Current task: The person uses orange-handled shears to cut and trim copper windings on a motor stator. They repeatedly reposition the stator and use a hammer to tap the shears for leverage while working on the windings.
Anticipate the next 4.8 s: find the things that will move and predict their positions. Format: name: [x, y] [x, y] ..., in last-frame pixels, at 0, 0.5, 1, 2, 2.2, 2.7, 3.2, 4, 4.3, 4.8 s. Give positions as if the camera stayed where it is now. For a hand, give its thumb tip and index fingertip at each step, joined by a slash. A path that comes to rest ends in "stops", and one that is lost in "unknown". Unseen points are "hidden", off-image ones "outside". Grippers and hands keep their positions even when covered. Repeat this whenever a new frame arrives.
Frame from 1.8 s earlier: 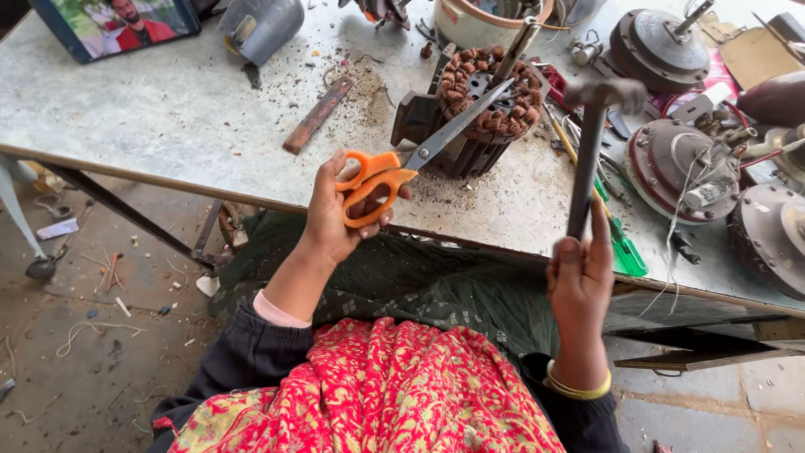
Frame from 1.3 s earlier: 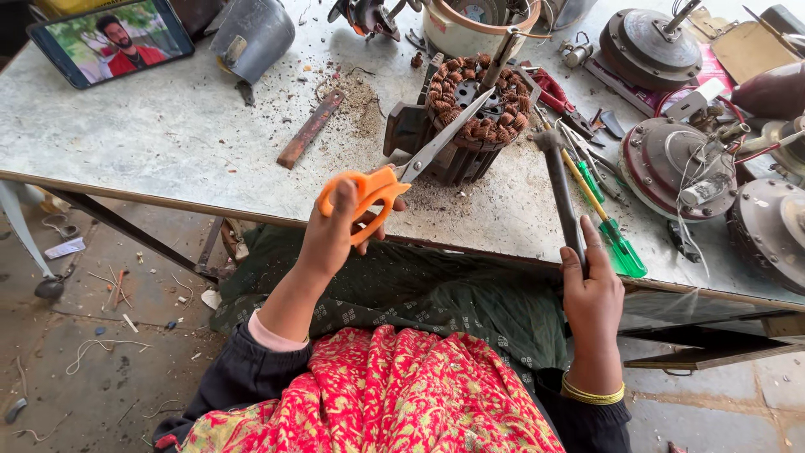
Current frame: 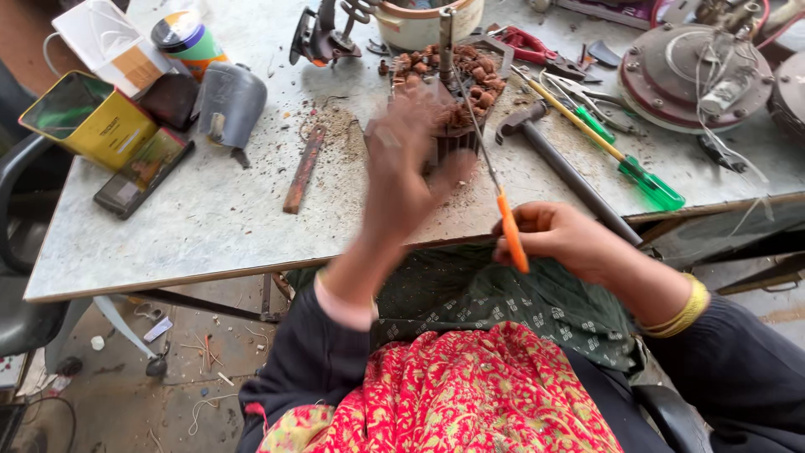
orange-handled shears: [498, 195] [487, 198] [495, 184] [498, 195] [496, 200] [513, 224] [558, 196] [612, 192] [603, 185] [629, 194]
motor stator with copper windings: [447, 107] [442, 119] [442, 125] [449, 118] [454, 120] [445, 126] [440, 108] stops
black smartphone: [145, 172] [145, 172] [145, 172] [145, 172] [145, 172] [145, 172] [145, 172] [139, 163] [132, 142] [120, 144]
left hand: [478, 174]/[436, 94] [450, 34]/[436, 91] [450, 37]/[450, 73] [443, 38]/[447, 77] [447, 41]/[452, 74] [439, 47]/[436, 29] [195, 152]/[136, 122] [142, 206]/[82, 156] [134, 188]/[69, 129] [103, 182]/[54, 126]
right hand: [508, 238]/[498, 237] [501, 229]/[491, 246] [535, 200]/[486, 238] [501, 241]/[523, 244] [492, 248]/[518, 247] [522, 256]/[501, 250] [572, 237]/[543, 236] [617, 225]/[593, 234] [608, 219]/[585, 227] [634, 227]/[605, 237]

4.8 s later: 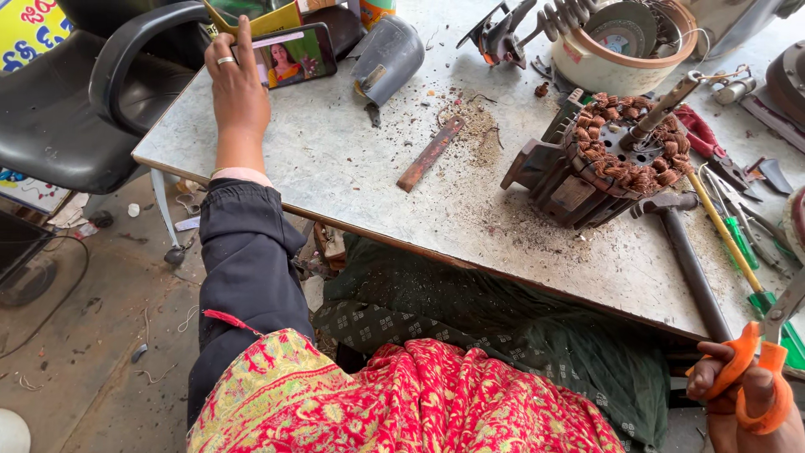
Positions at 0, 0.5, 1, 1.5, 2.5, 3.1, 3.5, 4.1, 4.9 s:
orange-handled shears: [767, 330] [752, 332] [695, 320] [698, 314] [663, 295] [682, 302] [659, 309] [589, 297] [633, 302]
motor stator with copper windings: [610, 161] [610, 161] [610, 161] [606, 157] [601, 155] [595, 154] [598, 157] [602, 160] [605, 157]
black smartphone: [287, 58] [306, 46] [291, 57] stops
left hand: [251, 84]/[242, 18] [289, 83]/[265, 26] [394, 80]/[364, 19] [713, 86]/[654, 72] [692, 89]/[619, 107] [678, 86]/[636, 107] [675, 94]/[665, 108] [680, 92]/[668, 104] [684, 91]/[667, 101]
right hand: [762, 367]/[710, 357] [743, 376]/[702, 345] [682, 374]/[666, 357] [760, 365]/[679, 367] [705, 344]/[633, 343] [748, 347]/[668, 362] [718, 355]/[633, 364] [567, 331]/[570, 335] [634, 347]/[614, 350]

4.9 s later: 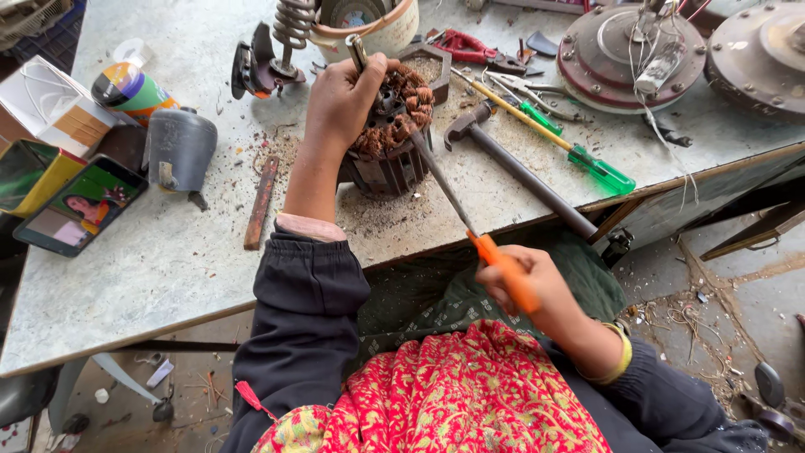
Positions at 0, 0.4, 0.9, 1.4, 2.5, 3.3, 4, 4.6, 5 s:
orange-handled shears: [472, 234] [466, 240] [506, 197] [492, 212] [468, 229] [452, 213] [447, 212] [445, 205] [439, 201]
left hand: [379, 55]/[391, 62] [380, 62]/[393, 73] [374, 55]/[389, 65] [376, 59]/[389, 71] [376, 57]/[388, 68] [376, 56]/[388, 65] [378, 60]/[392, 67] [375, 61]/[372, 103] [371, 61]/[383, 84]
right hand: [487, 272]/[485, 280] [468, 286]/[489, 277] [535, 223]/[537, 243] [500, 260]/[532, 245] [515, 247]/[484, 275] [485, 230]/[469, 263] [469, 232]/[461, 263] [489, 205]/[461, 261] [489, 195]/[447, 259]

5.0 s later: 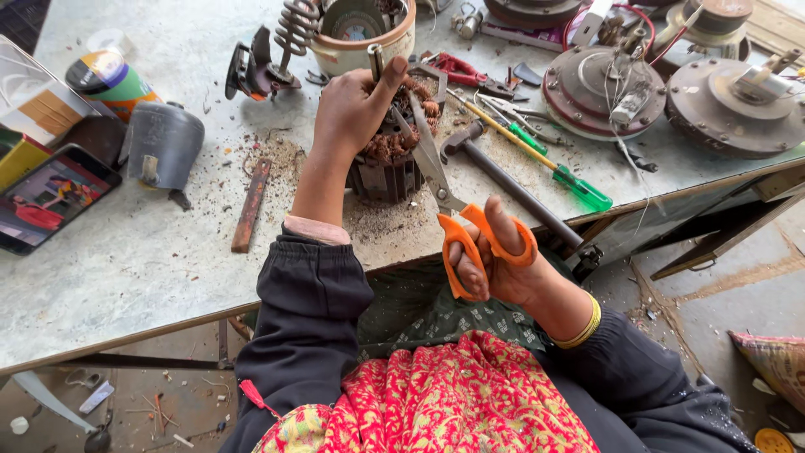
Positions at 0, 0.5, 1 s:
orange-handled shears: [450, 204] [453, 180] [465, 178]
left hand: [401, 68]/[395, 94] [382, 55]/[398, 78] [401, 64]/[381, 61]
right hand: [498, 201]/[455, 259] [469, 171]/[474, 229] [481, 168]/[481, 226]

